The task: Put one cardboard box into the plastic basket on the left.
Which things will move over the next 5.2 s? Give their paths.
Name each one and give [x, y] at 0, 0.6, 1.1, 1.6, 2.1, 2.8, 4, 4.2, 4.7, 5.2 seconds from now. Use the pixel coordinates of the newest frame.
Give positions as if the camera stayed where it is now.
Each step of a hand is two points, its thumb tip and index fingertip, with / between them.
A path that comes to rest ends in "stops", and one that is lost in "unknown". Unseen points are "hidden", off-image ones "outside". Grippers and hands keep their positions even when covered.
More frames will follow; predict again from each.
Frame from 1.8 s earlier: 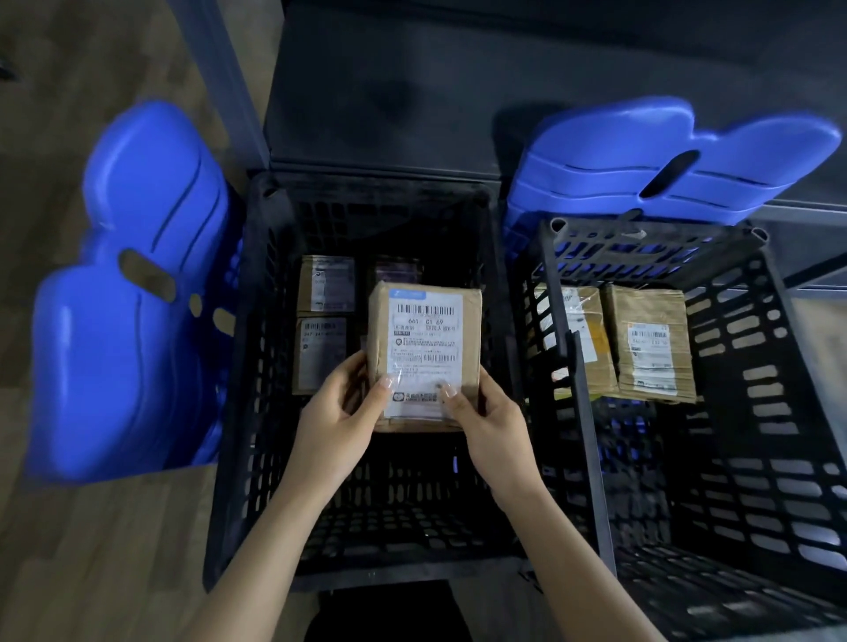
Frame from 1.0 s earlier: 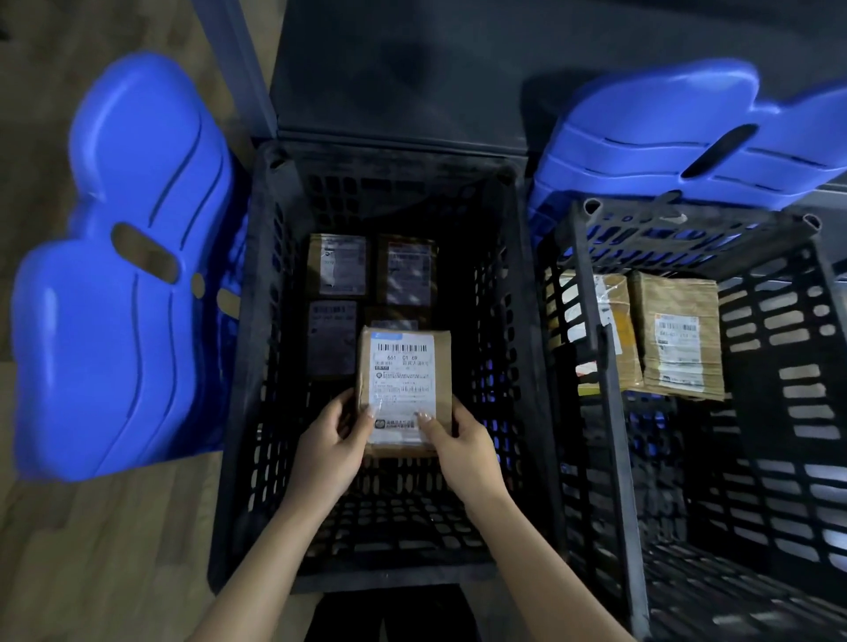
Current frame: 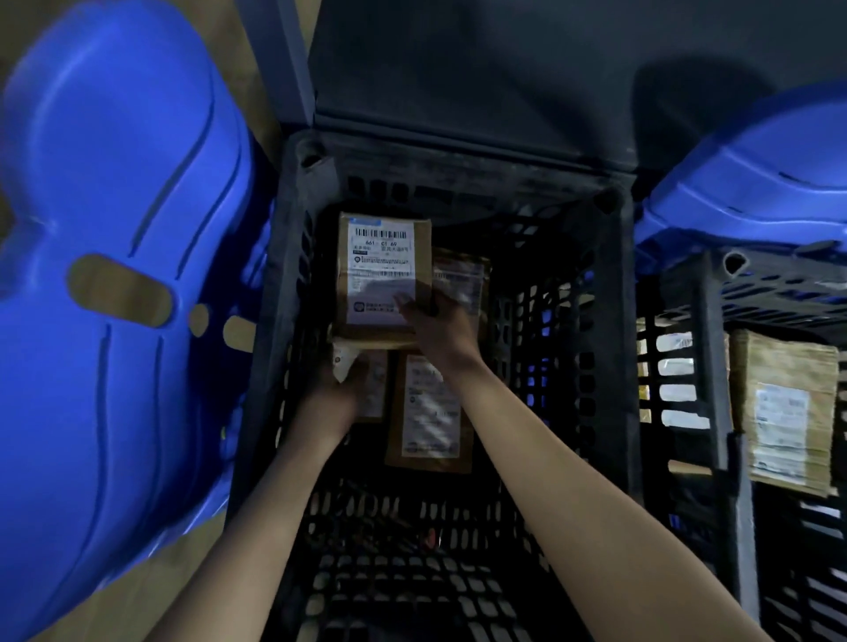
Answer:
small cardboard box with large white label: [384, 277] [371, 271] [356, 261] stops
left hand: [363, 352]/[348, 338] [372, 379]/[355, 357] [410, 355]/[400, 336] [758, 307]/[654, 205] unknown
right hand: [397, 294]/[397, 286] [381, 289]/[392, 284] [441, 318]/[471, 290] [846, 368]/outside unknown

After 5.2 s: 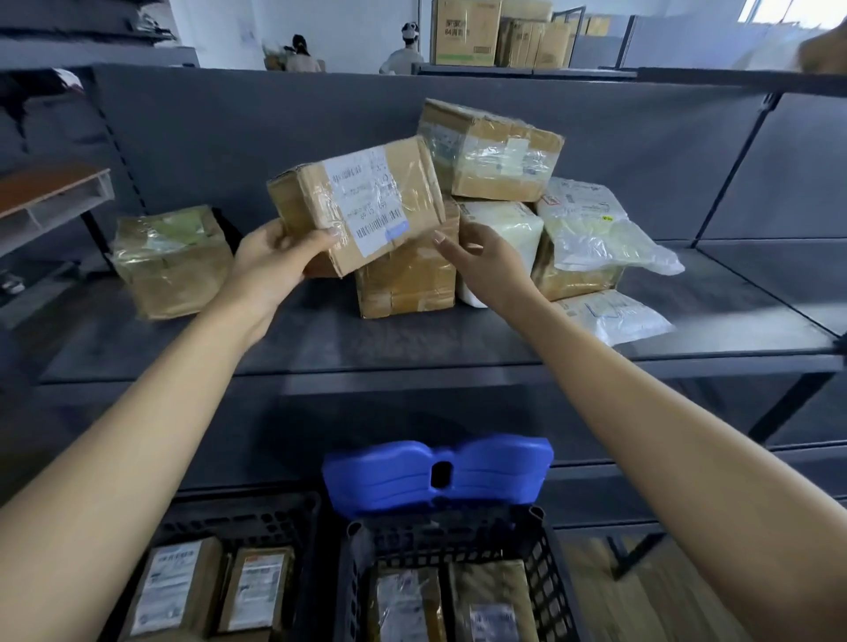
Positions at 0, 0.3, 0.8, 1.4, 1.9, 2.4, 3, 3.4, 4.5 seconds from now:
narrow oblong cardboard box with white and blue label: [360, 206] [396, 287] [329, 454] outside outside outside outside outside outside
left hand: [333, 229]/[330, 223] [328, 302]/[339, 293] [236, 460]/[251, 455] outside outside/[132, 640] [47, 640]/[76, 632] outside outside outside
right hand: [433, 232]/[459, 225] [451, 280]/[473, 307] [392, 443]/[402, 457] outside [170, 635]/[234, 541] outside outside/[211, 634] outside outside

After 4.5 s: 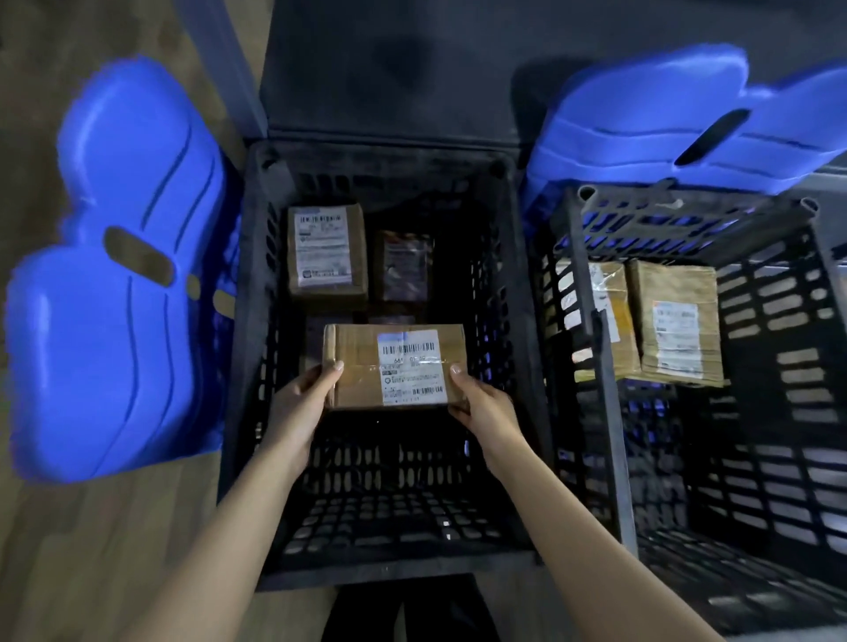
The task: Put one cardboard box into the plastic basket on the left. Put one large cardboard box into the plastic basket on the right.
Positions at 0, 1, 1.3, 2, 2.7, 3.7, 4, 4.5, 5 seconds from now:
narrow oblong cardboard box with white and blue label: [394, 365] [360, 333] [355, 331] [351, 328] [357, 358] stops
left hand: [343, 361]/[344, 369] [312, 335]/[310, 343] [305, 332]/[304, 338] [305, 328]/[301, 333] [331, 338]/[319, 350] outside/[811, 86] outside unknown
right hand: [449, 369]/[442, 377] [415, 336]/[416, 347] [408, 339]/[407, 362] [400, 333]/[407, 352] [433, 335]/[449, 337] outside outside unknown

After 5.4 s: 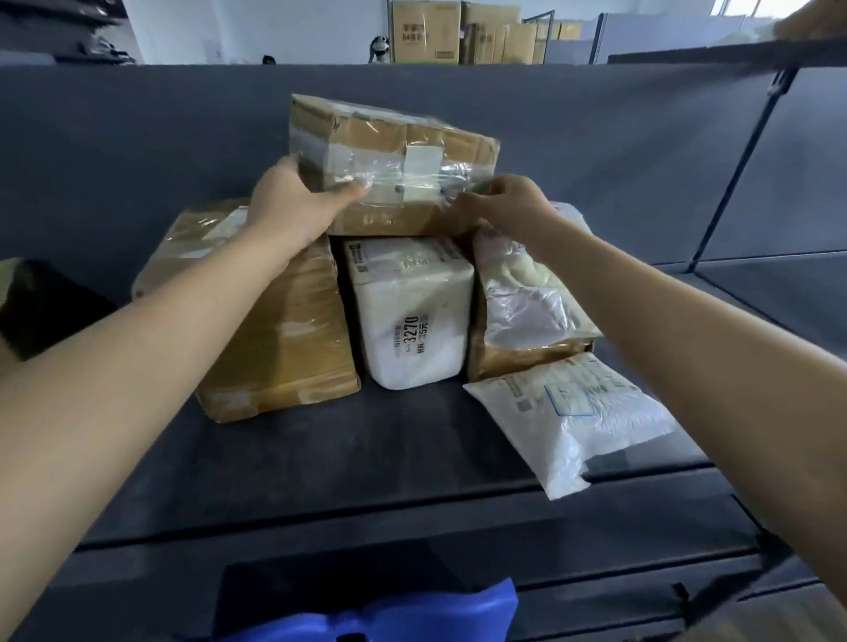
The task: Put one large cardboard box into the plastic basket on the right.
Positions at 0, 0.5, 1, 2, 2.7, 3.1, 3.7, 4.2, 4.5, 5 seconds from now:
wide cardboard box with clear tape and white label: [394, 167] [394, 164] [352, 188] hidden outside outside outside hidden hidden hidden
left hand: [371, 178]/[337, 165] [361, 179]/[343, 171] [275, 221]/[257, 200] unknown
right hand: [448, 194]/[466, 205] [442, 190]/[465, 191] [413, 228]/[466, 231] unknown

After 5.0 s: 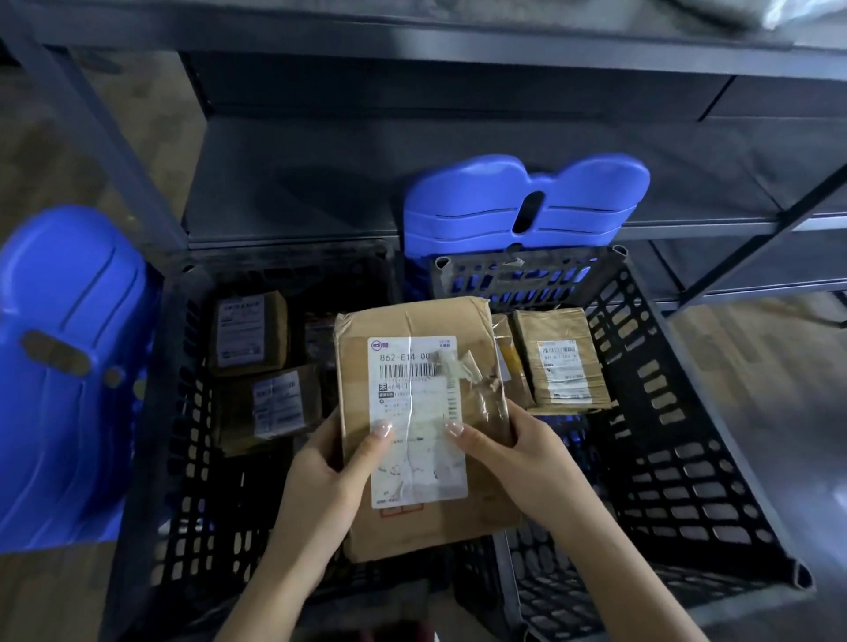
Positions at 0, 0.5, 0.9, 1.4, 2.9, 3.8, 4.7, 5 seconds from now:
wide cardboard box with clear tape and white label: [425, 424] [532, 381] [574, 431] [532, 480] [477, 487] [477, 470] stops
left hand: [388, 429]/[393, 404] [568, 385]/[558, 360] [642, 424]/[633, 409] [574, 481]/[563, 471] [547, 471]/[496, 450] [637, 275]/[555, 219] outside outside
right hand: [449, 420]/[452, 408] [631, 394]/[607, 376] [681, 426]/[669, 414] [610, 484]/[605, 473] [528, 479]/[542, 453] [677, 268]/[683, 233] outside outside

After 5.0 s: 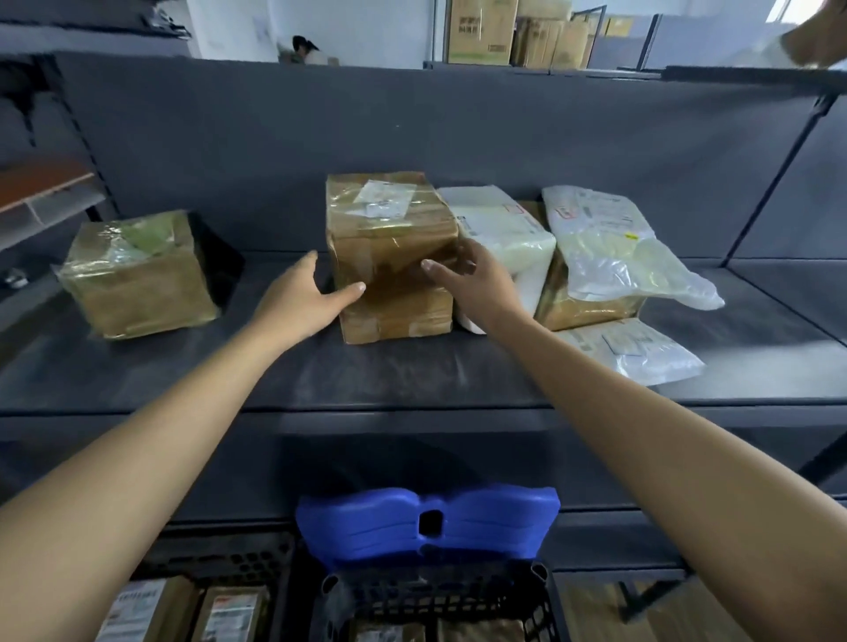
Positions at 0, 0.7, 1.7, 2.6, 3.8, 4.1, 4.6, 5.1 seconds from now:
tall taped cardboard box with torn label: [392, 257] [384, 256] [350, 345] [342, 621] outside outside outside outside
left hand: [363, 280]/[312, 244] [361, 269]/[334, 254] [256, 490]/[229, 435] outside outside outside outside outside
right hand: [424, 261]/[444, 245] [398, 264]/[422, 255] [342, 488]/[379, 453] outside outside outside outside outside

